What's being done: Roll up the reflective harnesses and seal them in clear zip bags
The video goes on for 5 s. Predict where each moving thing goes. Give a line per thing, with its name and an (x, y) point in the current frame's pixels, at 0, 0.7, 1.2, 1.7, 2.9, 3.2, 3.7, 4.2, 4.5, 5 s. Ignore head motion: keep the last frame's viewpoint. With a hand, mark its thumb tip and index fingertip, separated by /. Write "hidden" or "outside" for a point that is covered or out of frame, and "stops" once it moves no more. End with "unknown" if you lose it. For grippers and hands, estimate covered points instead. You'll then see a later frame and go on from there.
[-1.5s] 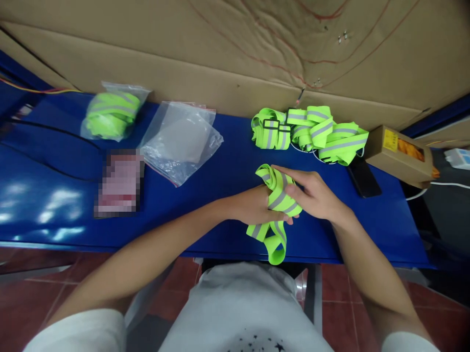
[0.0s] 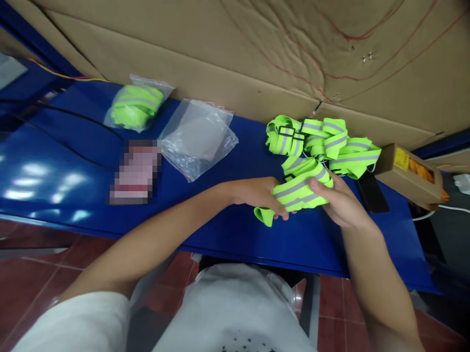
neon green reflective harness: (301, 188) (304, 176) (302, 171) (304, 166) (293, 176) (300, 175) (300, 179) (293, 182) (287, 195) (276, 210)
clear zip bag: (198, 145) (198, 145) (198, 145) (198, 145) (198, 145) (198, 145) (198, 145) (190, 155) (233, 188) (239, 173)
left hand: (287, 220)/(291, 216) (296, 198)/(282, 169) (281, 177)/(274, 163) (277, 164)/(280, 162) (306, 189)/(294, 167) (310, 198)/(296, 167) (300, 189)/(294, 154) (214, 182)/(218, 188) (268, 189)/(261, 192) (274, 180)/(263, 189)
right hand: (305, 181)/(296, 173) (311, 171)/(311, 159) (303, 177)/(312, 161) (324, 156)/(315, 151) (300, 176)/(299, 179) (307, 178)/(306, 165) (303, 175)/(298, 166) (302, 173)/(298, 165) (291, 185)/(285, 173) (272, 211)/(267, 194)

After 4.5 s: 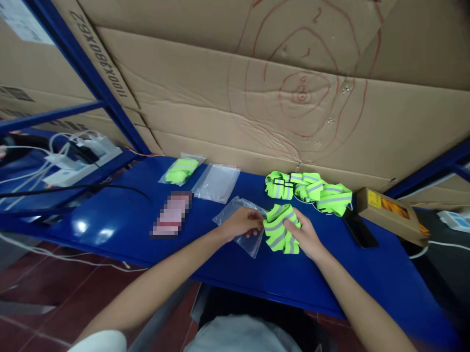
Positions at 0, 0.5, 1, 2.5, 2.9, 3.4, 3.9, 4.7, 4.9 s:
neon green reflective harness: (281, 228) (273, 241) (280, 229) (305, 207) (278, 219) (273, 222) (271, 226) (282, 218) (275, 222)
clear zip bag: (241, 225) (246, 211) (240, 203) (260, 212) (252, 212) (244, 219) (238, 226) (241, 214) (240, 210)
left hand: (267, 224)/(262, 228) (270, 216)/(263, 224) (261, 222)/(269, 218) (270, 241)/(279, 197) (269, 237)/(274, 192) (266, 244)/(275, 203) (267, 251)/(279, 202) (262, 214)/(263, 186) (241, 218)/(233, 185)
right hand: (282, 219)/(279, 211) (271, 241)/(266, 228) (274, 221)/(274, 221) (297, 208)/(303, 196) (285, 222)/(275, 216) (281, 225)/(269, 220) (282, 230)/(266, 223) (280, 223)/(282, 207) (278, 228)/(276, 211)

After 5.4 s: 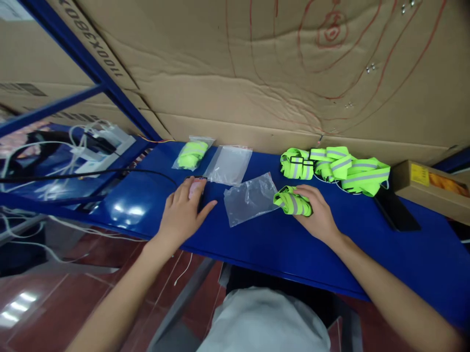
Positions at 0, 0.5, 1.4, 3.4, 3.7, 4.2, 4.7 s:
neon green reflective harness: (293, 202) (294, 203) (290, 192) (343, 232) (345, 233) (313, 265) (299, 269)
left hand: (213, 202)/(203, 182) (208, 198)/(202, 183) (289, 189)/(288, 182) (291, 230)/(287, 216) (282, 206)/(284, 210) (292, 201)/(288, 209) (295, 242)/(298, 223)
right hand: (293, 210)/(293, 194) (292, 210)/(293, 193) (293, 203)/(308, 180) unknown

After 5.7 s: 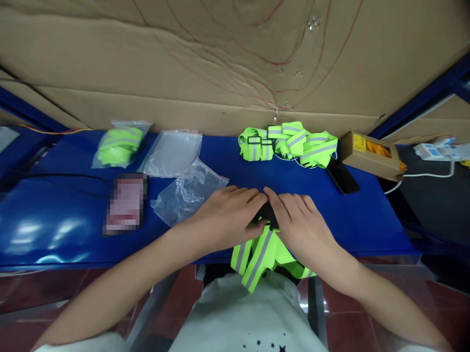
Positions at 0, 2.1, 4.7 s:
neon green reflective harness: (266, 249) (241, 211) (292, 202)
left hand: (260, 216)/(261, 205) outside/(45, 166) (230, 188)/(233, 167)
right hand: (282, 215)/(267, 189) (393, 204)/(392, 193) (374, 195)/(385, 173)

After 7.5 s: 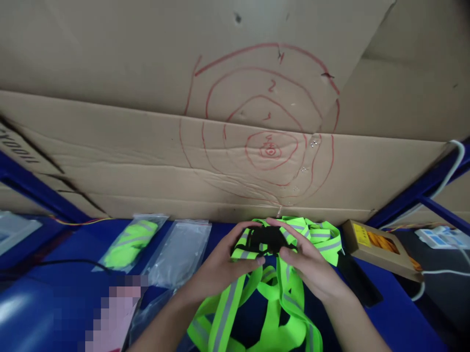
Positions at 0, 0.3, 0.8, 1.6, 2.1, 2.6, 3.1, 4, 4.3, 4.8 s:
neon green reflective harness: (261, 291) (262, 296) (256, 280) (261, 268) (263, 271) (267, 286) (263, 302) (259, 283) (265, 287) (274, 256)
left hand: (268, 258)/(261, 228) (264, 253)/(255, 221) (262, 257)/(252, 224) (261, 243)/(264, 226) (272, 269)/(277, 254) (279, 256)/(278, 241) (288, 278)/(287, 265) (283, 280)/(284, 279) (291, 291)/(293, 295) (280, 296)/(281, 292)
right hand: (275, 249)/(270, 221) (269, 254)/(262, 231) (263, 247)/(257, 231) (271, 242)/(270, 227) (280, 235)/(276, 236) unknown

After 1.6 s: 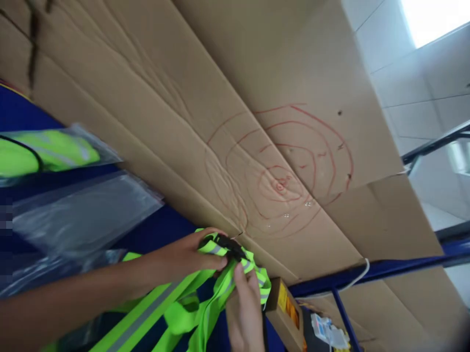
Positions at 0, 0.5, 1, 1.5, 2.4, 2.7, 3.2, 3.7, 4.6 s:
neon green reflective harness: (198, 293) (211, 298) (215, 317) (200, 337) (202, 310) (212, 318) (231, 285) (243, 288) (210, 314)
left hand: (220, 263)/(229, 248) (231, 298)/(231, 284) (244, 287)/(241, 271) (236, 317)/(233, 302) (231, 317)/(225, 317) (243, 332)/(234, 340) (222, 336)/(217, 333) outside/(246, 264) (213, 338)/(218, 331)
right hand: (229, 268)/(227, 251) (245, 265)/(235, 263) unknown

